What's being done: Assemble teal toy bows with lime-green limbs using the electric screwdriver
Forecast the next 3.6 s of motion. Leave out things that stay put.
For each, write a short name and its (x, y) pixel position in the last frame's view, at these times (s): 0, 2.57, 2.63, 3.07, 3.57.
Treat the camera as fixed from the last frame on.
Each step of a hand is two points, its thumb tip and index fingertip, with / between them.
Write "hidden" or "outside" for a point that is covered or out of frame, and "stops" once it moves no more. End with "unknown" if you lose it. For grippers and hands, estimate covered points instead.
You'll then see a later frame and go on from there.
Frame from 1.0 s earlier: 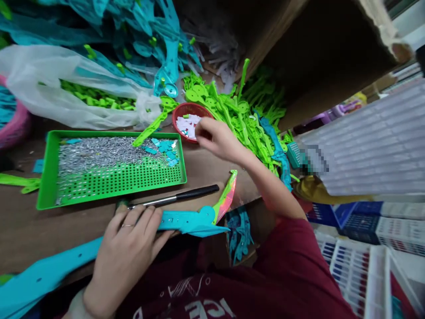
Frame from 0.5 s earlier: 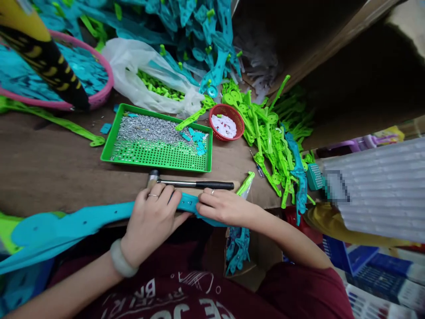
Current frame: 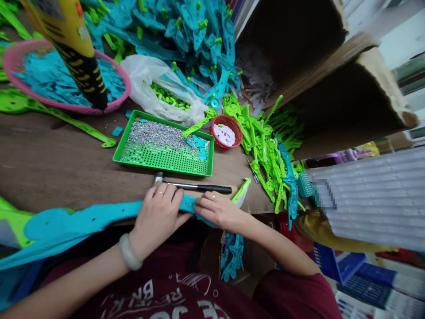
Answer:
assembled teal toy bow: (129, 210) hidden hidden (146, 237) (133, 228)
right hand: (199, 215)/(196, 211) (233, 239)/(218, 233) (249, 241)/(227, 227) (229, 245)/(228, 227) (225, 227)/(219, 214)

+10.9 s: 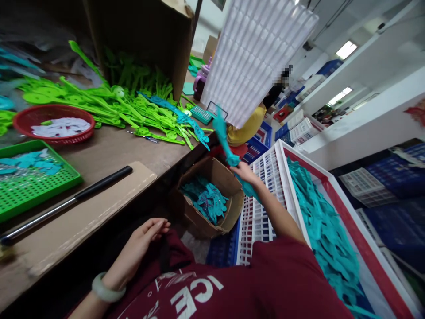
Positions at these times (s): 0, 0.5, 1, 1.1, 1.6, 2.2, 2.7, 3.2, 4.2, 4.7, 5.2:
teal bow half-shell with wires: (233, 160) (254, 169) (219, 167) (181, 194) (64, 223) (75, 238) (52, 219) (62, 195) (26, 198) (45, 200) (45, 200)
black-handled hammer: (70, 202) (70, 202) (70, 202) (70, 202) (70, 202) (109, 188) (154, 130) (160, 127) stops
left hand: (162, 221)/(166, 224) (182, 230)/(182, 235) (148, 192)/(171, 195) (105, 177)/(150, 179) unknown
right hand: (231, 164)/(232, 166) (248, 173)/(249, 175) (235, 165)/(221, 151) (196, 183)/(174, 173) (75, 203)/(32, 211) (117, 167)/(112, 163) (142, 151)/(135, 135) (77, 173)/(42, 167) outside unknown

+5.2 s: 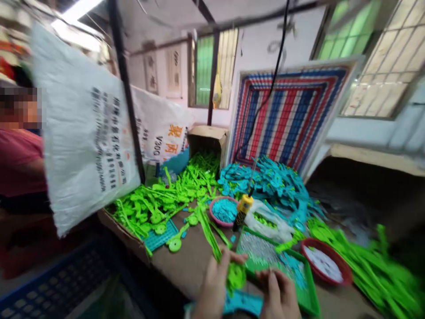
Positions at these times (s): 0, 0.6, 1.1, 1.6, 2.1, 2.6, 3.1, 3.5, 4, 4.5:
lime-green bow limb: (222, 253) (228, 278) (228, 279) (231, 284) (226, 267) (233, 266) (258, 301) outside (257, 293) (252, 299)
left hand: (232, 248)/(241, 258) (232, 309)/(233, 299) (225, 307)/(231, 292) (228, 302)/(230, 295) (224, 285)/(225, 288) (234, 280)/(237, 278) (250, 312)/(253, 302) outside/(260, 296) (256, 303)/(258, 287) (249, 313)/(250, 291)
right hand: (269, 263)/(265, 264) (234, 289)/(238, 298) (230, 294)/(232, 306) (232, 300)/(233, 311) (241, 312)/(234, 299) (268, 304)/(264, 305) (278, 292)/(273, 288) (278, 302)/(276, 313) (266, 303)/(265, 309) (263, 307)/(257, 293)

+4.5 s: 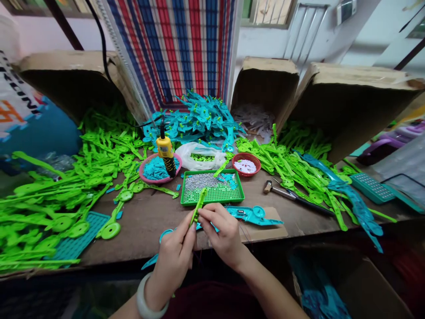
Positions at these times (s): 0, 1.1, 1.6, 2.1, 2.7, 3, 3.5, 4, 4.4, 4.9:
lime-green bow limb: (195, 217) (195, 227) (187, 223) (130, 219) (152, 216) (154, 218) (155, 217) (158, 219) (162, 219) (163, 220)
left hand: (195, 226)/(197, 211) (195, 232)/(202, 219) (189, 229)/(192, 241) (132, 212)/(134, 216) (155, 213)/(158, 219) (160, 217)/(165, 222) (161, 216)/(163, 225) (162, 214)/(162, 224) (163, 228)/(162, 220) (174, 237)/(177, 229)
right hand: (201, 218)/(194, 213) (200, 222)/(199, 222) (186, 214)/(187, 210) (160, 230)/(166, 202) (189, 226)/(181, 219) (171, 231)/(167, 224) (171, 225)/(171, 228) (178, 233)/(175, 235) (183, 230)/(178, 230) (185, 229)/(182, 232)

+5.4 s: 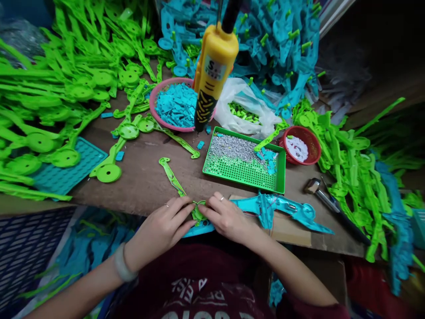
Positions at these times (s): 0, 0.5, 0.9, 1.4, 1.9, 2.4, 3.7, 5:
teal bow half-shell with wires: (265, 207) (265, 207) (265, 207) (265, 207) (265, 207) (261, 210) (255, 212) (260, 222)
lime-green bow limb: (181, 190) (180, 190) (180, 189) (180, 189) (181, 192) (187, 184) (191, 180) (191, 180)
left hand: (193, 221)/(197, 208) (192, 220)/(195, 208) (194, 220)/(196, 208) (196, 219)/(196, 207) (203, 221)/(196, 209) (200, 213)/(210, 202) (213, 222)/(220, 218) (214, 231)/(213, 224)
right hand: (207, 211)/(199, 208) (200, 213)/(200, 211) (201, 216)/(200, 211) (204, 216)/(203, 213) (210, 215)/(210, 217) (222, 207)/(215, 205) (240, 211)/(232, 206) (254, 231)/(252, 228)

